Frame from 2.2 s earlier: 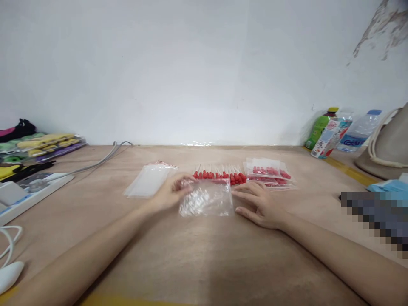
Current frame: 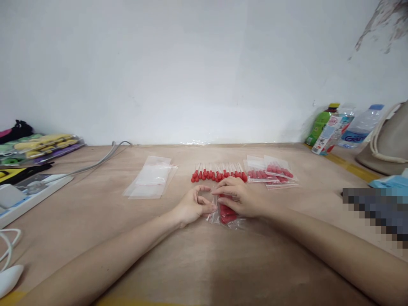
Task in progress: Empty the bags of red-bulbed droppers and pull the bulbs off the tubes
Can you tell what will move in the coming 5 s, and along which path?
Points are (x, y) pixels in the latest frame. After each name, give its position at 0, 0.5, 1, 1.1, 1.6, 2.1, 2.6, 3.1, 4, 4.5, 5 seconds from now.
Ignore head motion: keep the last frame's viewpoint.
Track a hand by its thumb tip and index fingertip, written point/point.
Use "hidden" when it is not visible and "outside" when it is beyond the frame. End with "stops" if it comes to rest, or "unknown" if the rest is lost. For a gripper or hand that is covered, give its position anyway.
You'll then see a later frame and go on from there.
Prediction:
clear zip bag: (235, 215) (237, 221) (232, 221) (231, 221) (231, 222) (229, 217) (227, 207) (227, 206) stops
left hand: (222, 208)/(211, 191) (221, 211)/(213, 196) (217, 201)/(213, 198) (218, 202)/(213, 202) (207, 196)/(206, 202) (204, 200)/(205, 198) (212, 208)/(218, 198) (211, 219)/(221, 201) (211, 205)/(221, 202) (209, 207)/(222, 203) (213, 208)/(222, 202)
right hand: (221, 200)/(212, 197) (217, 200)/(213, 204) (218, 195)/(216, 200) (218, 195)/(215, 199) (217, 195)/(213, 198) (225, 200)/(223, 198) (237, 209)/(234, 199) (235, 206)/(232, 197) stops

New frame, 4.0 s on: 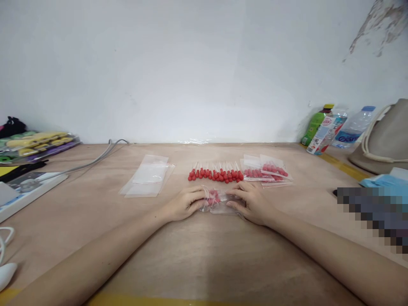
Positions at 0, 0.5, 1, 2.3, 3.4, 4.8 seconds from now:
bunch of red-bulbed droppers: hidden (218, 201) (215, 200) (169, 172) (184, 173) (186, 173)
bunch of red-bulbed droppers: hidden hidden hidden (217, 194) (217, 194) (208, 199)
left hand: (207, 203)/(217, 200) (205, 206)/(218, 201) (210, 206)/(218, 200) (164, 172)/(164, 168) (185, 180)/(186, 174) (204, 204)/(205, 201)
right hand: (229, 203)/(227, 195) (230, 203)/(226, 195) (230, 203)/(226, 195) (230, 204)/(226, 196) (230, 204)/(226, 195) (237, 225)/(224, 196)

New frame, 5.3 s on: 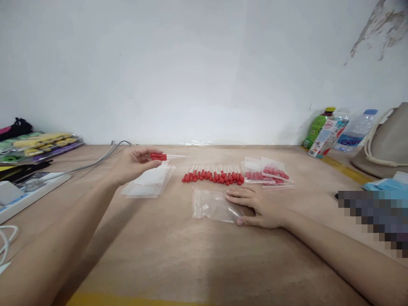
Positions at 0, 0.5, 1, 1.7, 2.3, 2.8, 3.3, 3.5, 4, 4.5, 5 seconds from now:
clear zip bag: (217, 207) (216, 207) (216, 207) (217, 208) (216, 210) (173, 162) (156, 171) (152, 171) stops
clear zip bag: (275, 169) (275, 169) (275, 169) (275, 169) (275, 169) (273, 170) (262, 192) (255, 205) (231, 205) (230, 212) (230, 216)
bunch of red-bulbed droppers: (166, 157) (199, 169) (198, 173) (196, 172) (196, 172) hidden hidden hidden hidden hidden hidden
left hand: (164, 163)/(166, 155) (194, 173)/(202, 169) (200, 178)/(204, 170) (204, 215)/(216, 199) (202, 209)/(201, 193) (167, 165)/(163, 165) (160, 169)/(158, 162) (198, 195)/(197, 191) (219, 201)/(209, 186) (218, 203)/(212, 192) (218, 205)/(217, 199)
right hand: (239, 225)/(225, 197) (238, 225)/(225, 197) (238, 225)/(224, 197) (238, 226)/(224, 197) (249, 183)/(245, 179) (275, 179)/(275, 179) unknown

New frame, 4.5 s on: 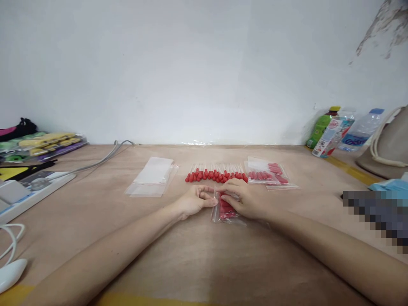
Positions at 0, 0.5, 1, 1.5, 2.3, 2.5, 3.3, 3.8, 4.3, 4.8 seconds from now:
bunch of red-bulbed droppers: hidden hidden hidden hidden (231, 203) (231, 204) (184, 162) (188, 173) stops
left hand: (222, 203)/(216, 192) (223, 204)/(221, 199) (215, 198)/(211, 206) (211, 199)/(213, 199) (227, 210)/(221, 204) (227, 209)/(223, 203) (181, 163)/(179, 160) (188, 176)/(188, 172) (193, 180)/(192, 176) (230, 224)/(233, 211)
right hand: (225, 196)/(215, 193) (219, 197)/(215, 201) (221, 197)/(217, 201) (227, 195)/(222, 195) (246, 215)/(240, 202) (246, 214)/(240, 202) (246, 214)/(239, 200) (246, 214)/(239, 201) (246, 214)/(238, 200) (246, 210)/(241, 202)

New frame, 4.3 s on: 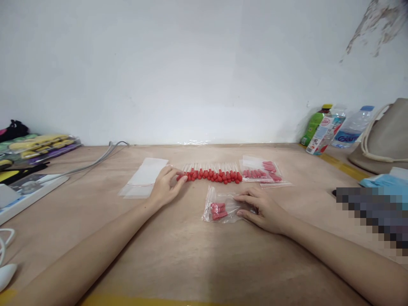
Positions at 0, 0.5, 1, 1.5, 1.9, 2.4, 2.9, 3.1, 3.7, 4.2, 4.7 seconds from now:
bunch of red-bulbed droppers: (224, 210) (226, 208) (224, 206) (220, 203) (216, 200) (180, 156) (201, 163) (202, 167) (199, 169) (196, 170) (195, 170)
left hand: (187, 180)/(187, 176) (224, 223)/(227, 210) (222, 215)/(224, 212) (213, 207)/(220, 199) (211, 204)/(220, 195) (177, 160)/(179, 152) (198, 170)/(205, 167) (198, 171)/(209, 162) (202, 171)/(202, 167) (197, 165)/(198, 165) (203, 178)/(206, 175)

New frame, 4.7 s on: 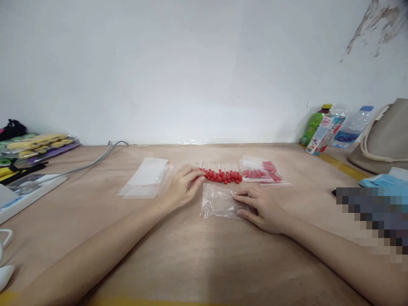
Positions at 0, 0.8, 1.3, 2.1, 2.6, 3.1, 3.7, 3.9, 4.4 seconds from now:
clear zip bag: (223, 202) (223, 211) (226, 229) (148, 185) (147, 183) (141, 185) stops
clear zip bag: (258, 163) (258, 163) (257, 164) (268, 148) (207, 207) (216, 209) (210, 213) stops
left hand: (202, 178)/(206, 175) (199, 215)/(209, 198) (205, 211)/(198, 198) (152, 163)/(145, 152) (159, 164)/(159, 157) (215, 225)/(228, 205) (215, 202)/(223, 196) (221, 198)/(228, 198) (223, 198)/(223, 201)
right hand: (240, 212)/(230, 198) (243, 208)/(236, 197) (259, 169)/(260, 164) (275, 149)/(274, 150) (216, 212)/(215, 215) (238, 192)/(243, 197) (224, 200)/(225, 204) (222, 203)/(225, 207) unknown

